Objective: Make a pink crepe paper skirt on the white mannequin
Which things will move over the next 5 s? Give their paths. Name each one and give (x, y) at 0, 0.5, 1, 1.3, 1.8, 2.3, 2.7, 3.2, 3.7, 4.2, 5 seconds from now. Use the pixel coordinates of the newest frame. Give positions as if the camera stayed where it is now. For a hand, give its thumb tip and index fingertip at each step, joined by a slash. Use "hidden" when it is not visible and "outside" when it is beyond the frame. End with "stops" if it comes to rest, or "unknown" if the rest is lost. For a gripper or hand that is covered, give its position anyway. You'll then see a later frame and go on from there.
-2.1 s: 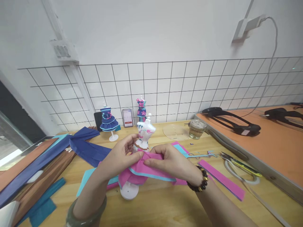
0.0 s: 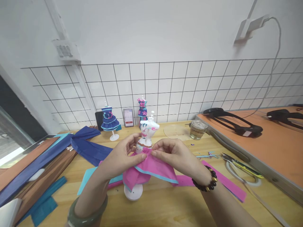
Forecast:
right hand: (151, 152)/(151, 154) (150, 152)/(150, 154) (150, 153)/(153, 150) (151, 153)/(153, 159) (153, 153)/(150, 154) (152, 150)/(153, 153) (152, 151)/(154, 152) (152, 151)/(153, 152) (152, 154)/(154, 153) (154, 147)/(156, 152) (153, 156)/(149, 159)

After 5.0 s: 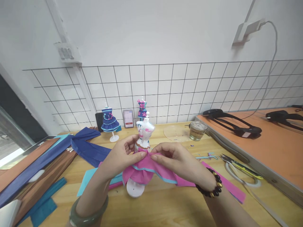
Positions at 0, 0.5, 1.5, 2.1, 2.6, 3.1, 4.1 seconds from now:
white mini mannequin on stand: (142, 154) (142, 154) (144, 156) (145, 156) (140, 155) (139, 160) (140, 158)
pink crepe paper strip with blue edge: (156, 167) (157, 167) (156, 166) (157, 165) (149, 153) (142, 152) (144, 151)
left hand: (148, 152)/(148, 137) (148, 153)/(148, 137) (150, 156)/(149, 138) (153, 154)/(152, 139) (146, 145)/(142, 132) (144, 139)/(139, 130) (143, 140)/(139, 130)
right hand: (152, 156)/(148, 159) (152, 154)/(148, 159) (150, 153)/(155, 156) (151, 152)/(154, 152) (155, 147)/(153, 141) (150, 153)/(145, 157) (152, 164)/(143, 164)

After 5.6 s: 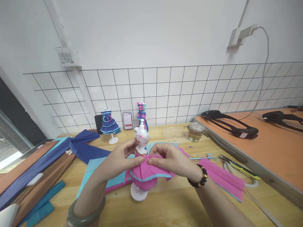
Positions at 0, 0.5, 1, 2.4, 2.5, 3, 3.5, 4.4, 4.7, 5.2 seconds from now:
white mini mannequin on stand: (141, 159) (143, 157) (143, 157) (141, 153) (141, 152) (141, 153) (142, 154) (143, 155) (141, 157) (138, 158)
pink crepe paper strip with blue edge: (151, 170) (151, 168) (149, 166) (148, 161) (148, 161) (149, 163) (151, 164) (150, 165) (146, 159) (138, 156)
left hand: (146, 157)/(148, 139) (147, 157)/(149, 143) (148, 157)/(150, 140) (146, 152)/(143, 132) (146, 152)/(143, 133) (147, 154)/(143, 133) (147, 156)/(143, 132) (149, 155)/(147, 135) (144, 146)/(139, 128) (140, 141)/(137, 129)
right hand: (147, 161)/(151, 161) (147, 157)/(150, 160) (146, 158)/(151, 160) (150, 154)/(149, 160) (150, 154)/(147, 161) (152, 155)/(149, 158) (151, 154)/(149, 158) (149, 155)/(151, 156) (149, 151)/(148, 146) (149, 157)/(140, 155)

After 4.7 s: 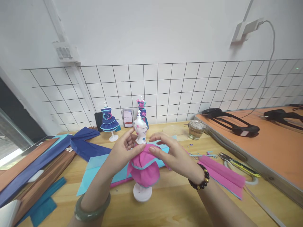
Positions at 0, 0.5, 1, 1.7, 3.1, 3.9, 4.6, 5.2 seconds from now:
pink crepe paper strip with blue edge: (147, 156) (139, 154) (139, 152) (139, 152) (150, 168) (151, 166) stops
left hand: (145, 144)/(139, 125) (141, 138)/(137, 126) (140, 137)/(134, 125) (138, 138)/(121, 118) (144, 150)/(137, 124) (148, 155)/(142, 128) (148, 151)/(140, 124) (147, 154)/(140, 125)
right hand: (150, 149)/(149, 144) (150, 155)/(140, 153) (146, 161)/(140, 162) (143, 168)/(139, 167) (144, 159)/(149, 161) (147, 154)/(151, 161) (149, 152)/(151, 158) (151, 154)/(148, 159)

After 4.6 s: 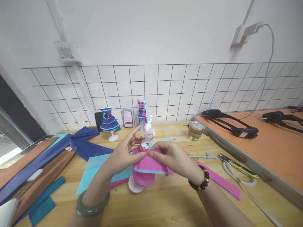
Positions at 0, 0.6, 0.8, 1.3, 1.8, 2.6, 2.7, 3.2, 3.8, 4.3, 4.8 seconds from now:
white mini mannequin on stand: (143, 154) (144, 153) (145, 153) (145, 154) (145, 155) (139, 156) (139, 156) (141, 158) (139, 165) (141, 162) (143, 159)
pink crepe paper strip with blue edge: (151, 164) (152, 165) (152, 164) (151, 163) (150, 163) (139, 152) (139, 152) (144, 160) (149, 171) (150, 170) (149, 168)
left hand: (147, 151)/(140, 124) (146, 154)/(140, 125) (148, 155)/(140, 125) (148, 156)/(141, 125) (148, 149)/(141, 125) (140, 138)/(131, 124) (140, 138)/(130, 123) (141, 144)/(129, 122) (141, 152)/(132, 123) (142, 151)/(134, 123) (142, 152)/(137, 126)
right hand: (149, 151)/(150, 158) (151, 154)/(148, 158) (149, 153)/(148, 157) (149, 152)/(151, 154) (149, 148)/(151, 152) (145, 162)/(141, 164) (144, 162)/(141, 165) (152, 141)/(149, 151) (148, 159)/(155, 164) (146, 160)/(152, 164) (145, 157)/(147, 164)

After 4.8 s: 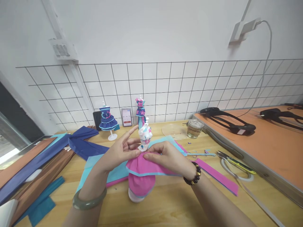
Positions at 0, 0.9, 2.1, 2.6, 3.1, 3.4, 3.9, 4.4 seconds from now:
pink crepe paper strip with blue edge: (149, 166) (150, 166) (148, 164) (148, 166) (148, 164) (148, 164) (145, 153) (138, 151)
left hand: (141, 150)/(136, 124) (145, 156)/(143, 129) (143, 153)/(141, 130) (143, 157)/(142, 131) (144, 157)/(144, 133) (146, 156)/(147, 133) (142, 145)/(138, 128) (140, 139)/(135, 128)
right hand: (144, 155)/(147, 162) (145, 154)/(150, 163) (147, 155)/(143, 160) (147, 157)/(143, 160) (147, 154)/(148, 157) (146, 153)/(150, 156) (144, 157)/(146, 145) (143, 155)/(141, 162)

